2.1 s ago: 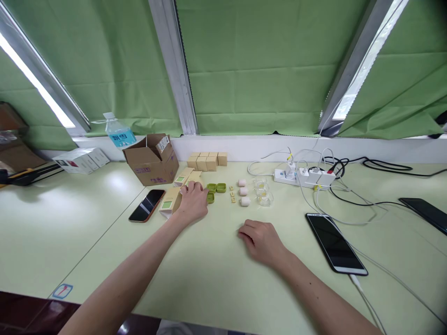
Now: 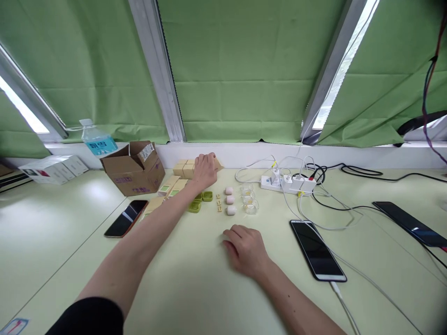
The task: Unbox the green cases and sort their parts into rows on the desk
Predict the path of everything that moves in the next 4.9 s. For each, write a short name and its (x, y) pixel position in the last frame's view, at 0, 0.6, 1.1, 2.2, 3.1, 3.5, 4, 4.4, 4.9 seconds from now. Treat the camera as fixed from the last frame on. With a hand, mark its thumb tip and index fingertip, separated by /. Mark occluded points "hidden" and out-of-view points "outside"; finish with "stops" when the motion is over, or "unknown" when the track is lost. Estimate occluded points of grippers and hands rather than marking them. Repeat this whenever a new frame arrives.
small tan carton with green label: (217, 165) (222, 236) (225, 234) (244, 221) (231, 217) (241, 215) (237, 217) (238, 214) (238, 212)
green square lid: hidden hidden hidden (199, 229) (209, 263) stops
clear plastic cup: hidden hidden hidden (206, 235) (218, 267) stops
left hand: (215, 171)/(214, 159) (210, 228)/(207, 221) (204, 232)/(211, 238) (201, 220)/(196, 226) (224, 236)/(223, 207) (234, 234)/(236, 203) (231, 238)/(230, 210) (231, 244)/(229, 211) (217, 229)/(226, 219)
right hand: (229, 240)/(226, 238) (223, 244)/(223, 224) (228, 241)/(228, 224) (242, 229)/(247, 213) (242, 225)/(233, 208) (248, 221)/(237, 206) (238, 229)/(235, 210) (242, 223)/(237, 209) (242, 221)/(242, 207)

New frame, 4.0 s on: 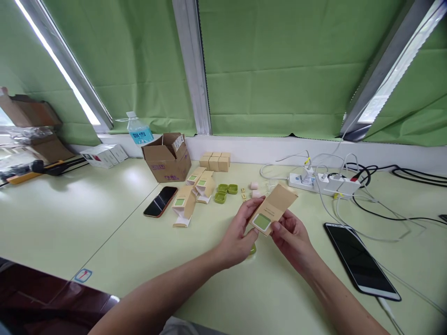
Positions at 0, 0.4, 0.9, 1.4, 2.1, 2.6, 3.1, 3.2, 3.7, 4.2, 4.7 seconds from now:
small tan carton with green label: (273, 208) (275, 205) (273, 203) (273, 205) (276, 202) (272, 202) (273, 203) (275, 203) (266, 208) (192, 204) (192, 206)
left hand: (265, 229)/(263, 201) (265, 235)/(263, 203) (249, 218)/(260, 210) (264, 227)/(266, 232) (265, 227)/(265, 232) (261, 221)/(260, 234) (256, 217)/(255, 234) (252, 212)/(250, 220) (247, 203)/(243, 211) (188, 206)/(187, 199) (186, 204)/(184, 205)
right hand: (273, 221)/(266, 203) (277, 215)/(269, 202) (276, 214)/(273, 201) (275, 214)/(276, 201) (280, 211)/(274, 205) (278, 214)/(274, 201) (275, 213)/(278, 201) (276, 213)/(279, 200) (270, 221)/(271, 205) (269, 219)/(268, 205) (256, 235)/(254, 223)

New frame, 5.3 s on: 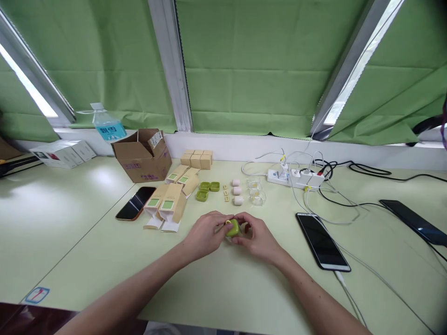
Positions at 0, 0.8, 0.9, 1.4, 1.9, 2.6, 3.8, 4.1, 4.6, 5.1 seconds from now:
green square lid: (233, 227) (212, 214) (212, 214) (216, 217) (222, 229) hidden (220, 215) (221, 216) (221, 214) (226, 225)
clear plastic cup: (234, 236) (259, 212) (260, 210) (260, 206) stops
pale pink egg-shaped piece: hidden (219, 216) (219, 217) (222, 220) (227, 234) (227, 228) (240, 209) (238, 211) (240, 213) hidden
left hand: (231, 225)/(238, 227) (213, 207)/(218, 210) (213, 209)/(218, 211) (219, 214)/(224, 220) (225, 217)/(229, 221) (223, 224)/(232, 225) (225, 225)/(220, 212) (225, 225)/(220, 211) (225, 225)/(220, 210) (230, 235)/(230, 218)
right hand: (232, 240)/(230, 224) (260, 219)/(260, 207) (262, 217)/(264, 206) (261, 212)/(260, 198) (234, 234)/(223, 227) (230, 233)/(223, 218) (244, 210)/(240, 205) (243, 212)/(239, 204) (244, 215)/(239, 215) (236, 221)/(229, 227)

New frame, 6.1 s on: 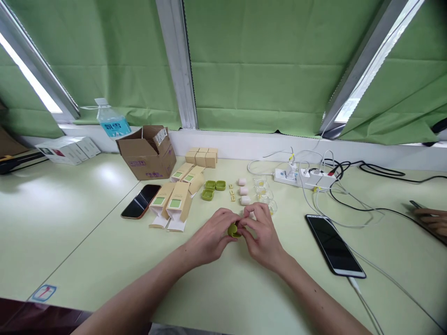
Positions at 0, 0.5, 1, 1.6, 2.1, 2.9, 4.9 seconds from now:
green square lid: (235, 230) (216, 208) (221, 197) stops
small tan carton with green label: (211, 159) (211, 159) (211, 159) (211, 159) (213, 157) (242, 222) (229, 232)
left hand: (235, 236)/(245, 228) (214, 215)/(220, 201) (220, 201)/(225, 191) (215, 192)/(219, 183) (212, 166)/(212, 154) (236, 220)/(228, 210) (225, 216)/(228, 219)
right hand: (244, 224)/(240, 229) (240, 204)/(237, 210) (259, 219)/(252, 220) (257, 221)/(251, 224) (251, 227)/(247, 229) (239, 231)/(246, 207) unknown

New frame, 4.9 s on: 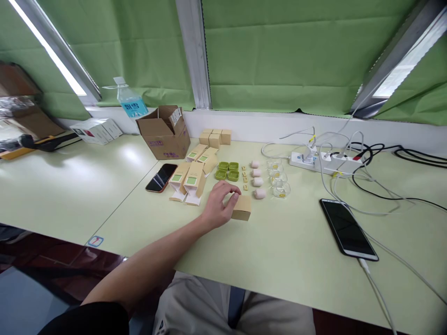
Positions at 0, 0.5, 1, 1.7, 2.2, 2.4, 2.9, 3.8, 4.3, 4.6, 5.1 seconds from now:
small tan carton with green label: (242, 207) (242, 207) (240, 197) (248, 199) (250, 199) (256, 196) (252, 199) (276, 178) (268, 175) (270, 178) (266, 182)
left hand: (238, 193)/(241, 196) (239, 196)/(242, 196) (245, 202)/(243, 184) (239, 195)/(246, 185) (227, 194)/(240, 184) (230, 193)/(241, 192) (239, 197)/(244, 191) (250, 212)/(252, 213) (251, 190)/(248, 167) (259, 191)/(261, 170) (251, 198)/(255, 175)

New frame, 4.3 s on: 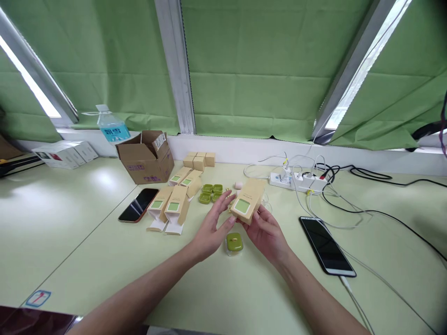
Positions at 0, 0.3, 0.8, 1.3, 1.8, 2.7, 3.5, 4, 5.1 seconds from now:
small tan carton with green label: (248, 199) (250, 202) (247, 206) (243, 209) (246, 205) (246, 203) (242, 207) (245, 210) hidden
left hand: (233, 215)/(230, 191) (241, 216)/(242, 194) (234, 223)/(237, 199) (238, 224)/(233, 203) (231, 235)/(230, 207) (238, 228)/(232, 207) (244, 235)/(233, 202) (238, 222)/(236, 207) unknown
right hand: (254, 211)/(244, 199) (254, 213)/(245, 197) (247, 218)/(241, 204) (241, 224)/(242, 206) (246, 217)/(243, 203) (250, 211)/(243, 202) (247, 210)/(242, 207) (248, 210)/(246, 207) (246, 217)/(241, 216)

